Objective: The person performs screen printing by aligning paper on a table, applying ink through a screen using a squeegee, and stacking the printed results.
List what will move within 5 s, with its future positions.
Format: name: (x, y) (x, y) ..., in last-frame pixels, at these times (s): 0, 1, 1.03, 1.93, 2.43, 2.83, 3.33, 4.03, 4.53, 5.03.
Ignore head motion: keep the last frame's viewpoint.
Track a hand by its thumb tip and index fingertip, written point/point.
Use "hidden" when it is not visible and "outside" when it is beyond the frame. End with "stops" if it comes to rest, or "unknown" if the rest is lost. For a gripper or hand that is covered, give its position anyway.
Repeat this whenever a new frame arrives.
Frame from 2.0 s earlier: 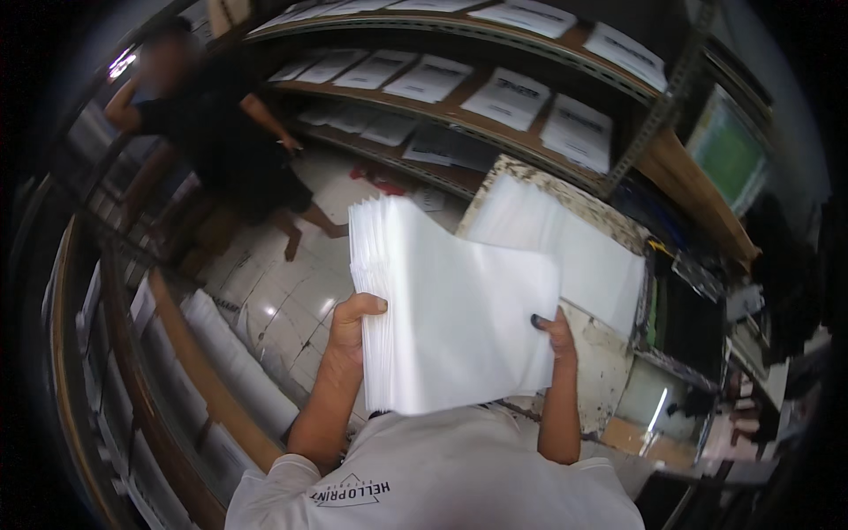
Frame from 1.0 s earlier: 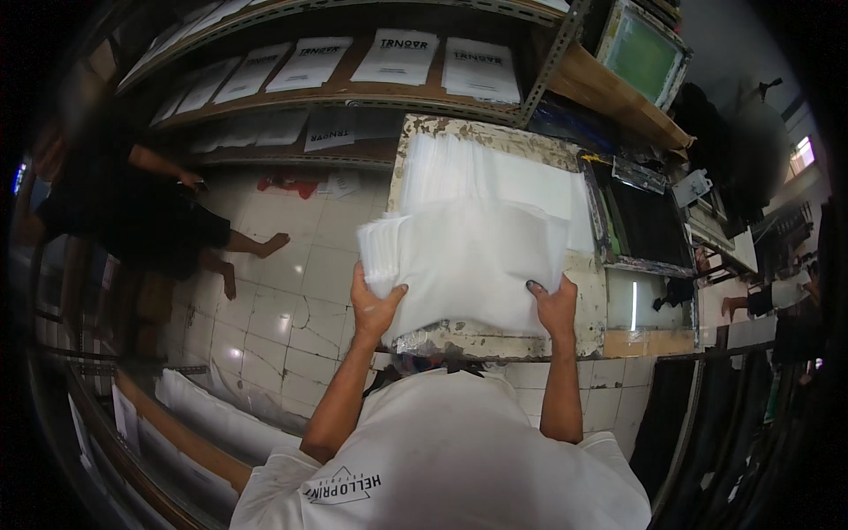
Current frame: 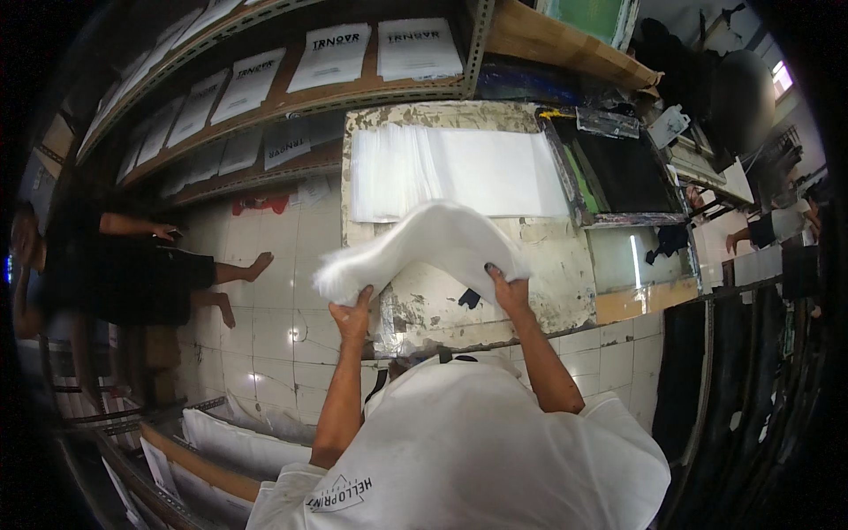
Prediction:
stack of white sheets: (431, 238) (468, 178) (467, 180) (473, 174) stops
left hand: (371, 286)/(358, 279) (431, 194)/(411, 199) (428, 194)/(409, 199) (444, 224)/(434, 201) (464, 213)/(451, 188) (586, 350)/(595, 305) (623, 525)/(631, 528) (554, 327)/(551, 290) (565, 332)/(554, 296) (557, 269)/(522, 255)
right hand: (492, 262)/(496, 255) (484, 187)/(496, 159) (481, 188)/(493, 161) (510, 177)/(524, 161) (508, 205)/(520, 179) (532, 322)/(548, 293) (560, 398)/(587, 385) (656, 297)/(673, 288) (639, 259)/(669, 244) (643, 255)/(670, 237)

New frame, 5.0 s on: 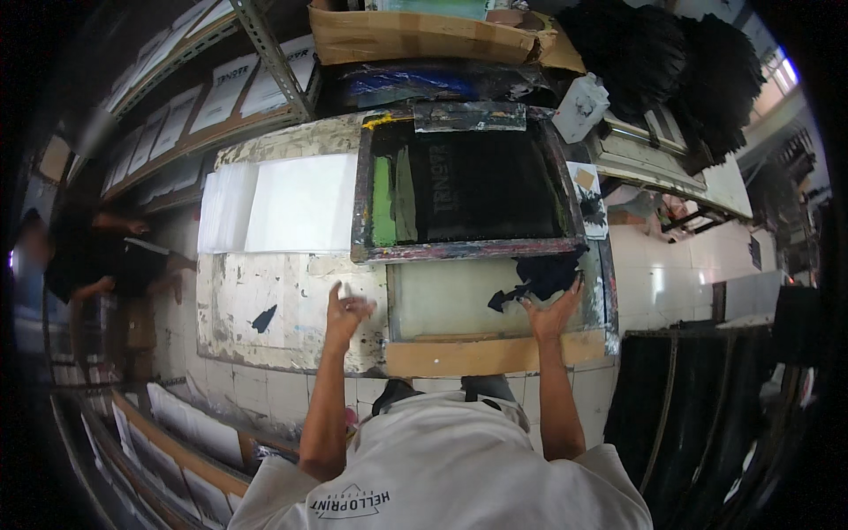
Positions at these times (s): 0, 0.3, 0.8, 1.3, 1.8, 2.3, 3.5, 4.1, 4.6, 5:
ink-stained screen printing frame: (469, 183) (464, 185) (463, 173) (453, 192) (469, 191) (460, 189) (451, 177) (474, 189) (468, 187) (461, 184)
dark cloth rag: (543, 276) (539, 270) (566, 294) (575, 286) (510, 311) (559, 324) (570, 315) (575, 328) stops
small ink-blackened wiping wad: hidden hidden hidden hidden hidden hidden hidden (592, 298) (608, 265) (596, 204)
left hand: (371, 308)/(342, 288) (366, 268)/(344, 255) (365, 240)/(332, 227) (382, 255)/(342, 248) (387, 256)/(345, 251) (402, 259)/(357, 255) (385, 256)/(346, 254) (381, 262)/(341, 254) (378, 267)/(335, 264) (383, 266)/(338, 262)
right hand: (521, 298)/(573, 275) (522, 288)/(537, 265) (575, 314)/(573, 295) (584, 294)/(591, 271) (519, 327)/(520, 306) (564, 332)/(570, 307) (565, 330)/(582, 312) (584, 312)/(592, 309) (603, 267)/(603, 264) (594, 209)/(596, 199)

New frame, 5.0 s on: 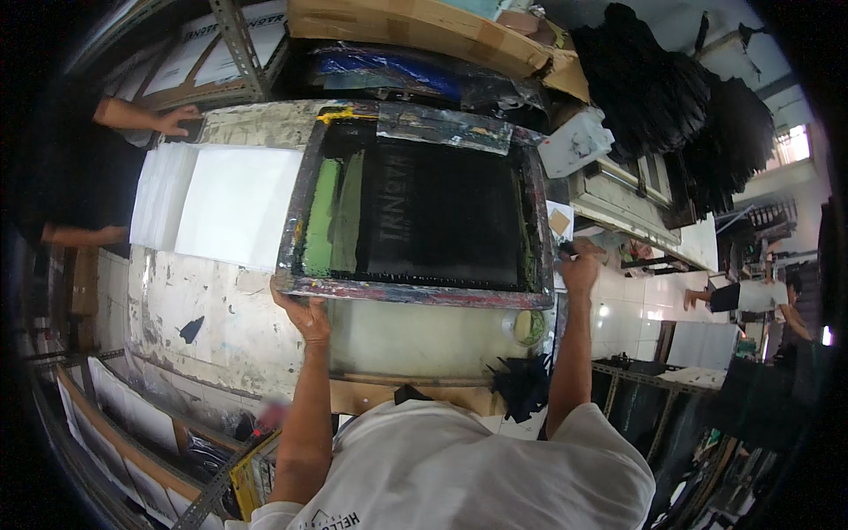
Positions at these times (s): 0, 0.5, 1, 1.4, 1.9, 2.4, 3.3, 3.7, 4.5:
small ink-blackened wiping wad: (567, 249) (482, 243) (494, 236) (490, 235) (479, 251) (494, 230) (451, 250) stops
white plastic bottle: (575, 143) (575, 143) (575, 143) (575, 143) (575, 143) (575, 143) (579, 144) (553, 183) (536, 234)
right hand: (564, 254)/(569, 243) (483, 244)/(486, 233) (481, 245)/(483, 235) (477, 243)/(481, 234) (474, 259)/(477, 242) (481, 239)/(486, 230) (576, 144)/(596, 140) (561, 205)/(572, 170) (546, 244)/(524, 215)

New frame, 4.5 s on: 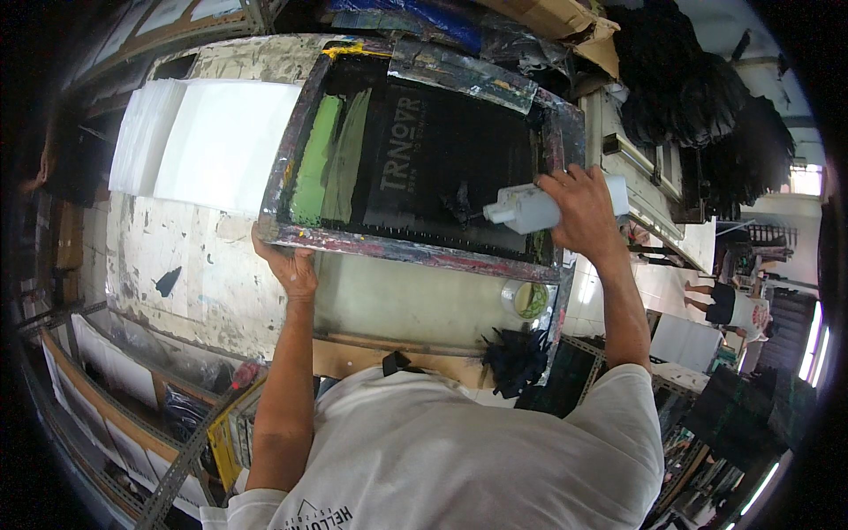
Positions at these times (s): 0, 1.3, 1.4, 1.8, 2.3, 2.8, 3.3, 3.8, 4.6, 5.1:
small ink-blackened wiping wad: (458, 204) (458, 204) (458, 204) (458, 204) (458, 204) (458, 204) (463, 207) (514, 153) (504, 148) (504, 141)
white plastic bottle: (556, 204) (544, 211) (546, 210) (544, 204) (555, 186) (600, 114) stops
left hand: (306, 244)/(256, 222) (310, 245)/(257, 221) (309, 245)/(257, 222) (309, 246)/(256, 223) (306, 243)/(253, 225) (301, 245)/(251, 230) (307, 246)/(253, 227) (315, 250)/(262, 227) (323, 252)/(274, 225) (319, 249)/(268, 225)
right hand: (561, 216)/(542, 181) (546, 225)/(529, 193) (547, 225)/(530, 191) (544, 221)/(525, 193) (574, 198)/(570, 164) (598, 117)/(616, 114) (471, 217)/(473, 192) (504, 160)/(505, 148) (488, 150)/(500, 134) (483, 140)/(498, 129)

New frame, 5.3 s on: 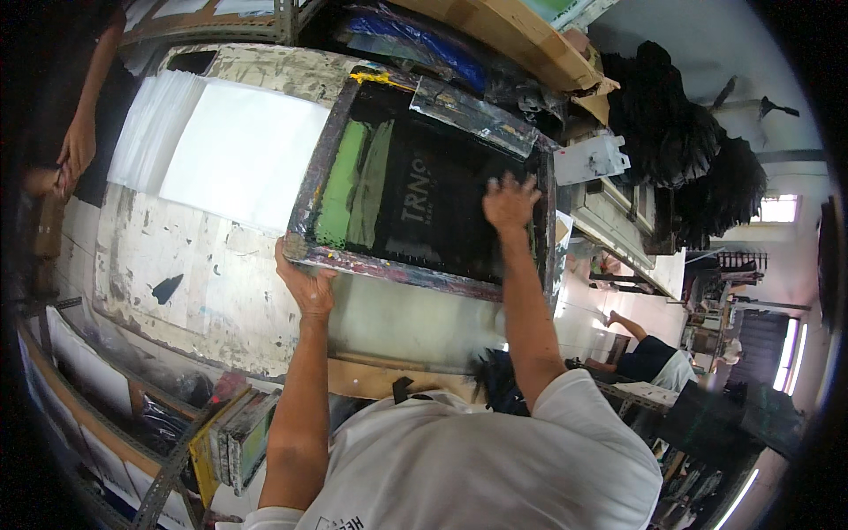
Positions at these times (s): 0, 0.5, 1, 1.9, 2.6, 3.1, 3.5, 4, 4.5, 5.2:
small ink-blackened wiping wad: (507, 188) (520, 211) (489, 220) (518, 208) (419, 218) (403, 225) (390, 237) (467, 166) (418, 155) (419, 250)
right hand: (475, 182)/(484, 174) (490, 199)/(505, 190) (467, 214)/(482, 202) (497, 197)/(518, 190) (402, 223)/(413, 197) (386, 235)/(389, 208) (380, 244)/(378, 216) (443, 161)/(456, 148) (407, 149)/(420, 136) (402, 259)/(398, 239)

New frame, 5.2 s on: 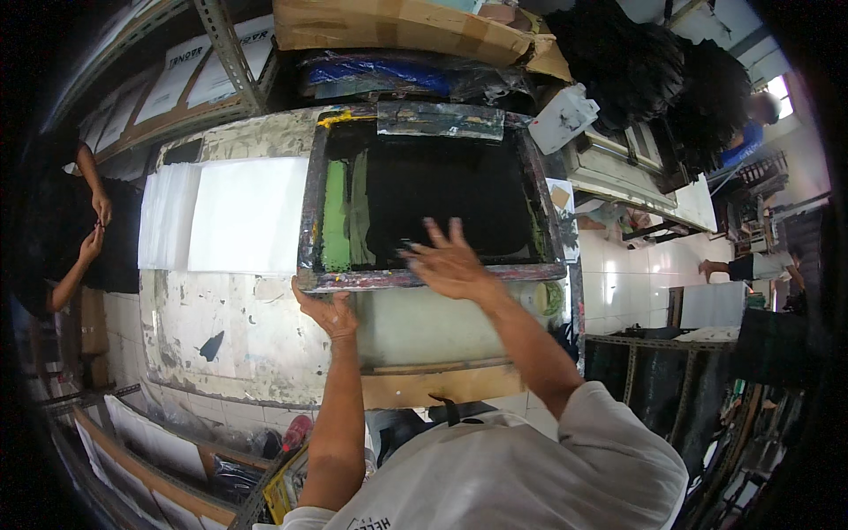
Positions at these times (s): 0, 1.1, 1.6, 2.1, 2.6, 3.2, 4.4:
small ink-blackened wiping wad: (427, 254) (402, 166) (392, 178) (497, 191) (504, 205) (515, 252) (398, 200)
right hand: (413, 267)/(408, 251) (382, 175)/(387, 157) (372, 192)/(378, 171) (469, 181)/(489, 170) (473, 203)/(487, 187) (485, 260)/(491, 235) (384, 217)/(381, 191)

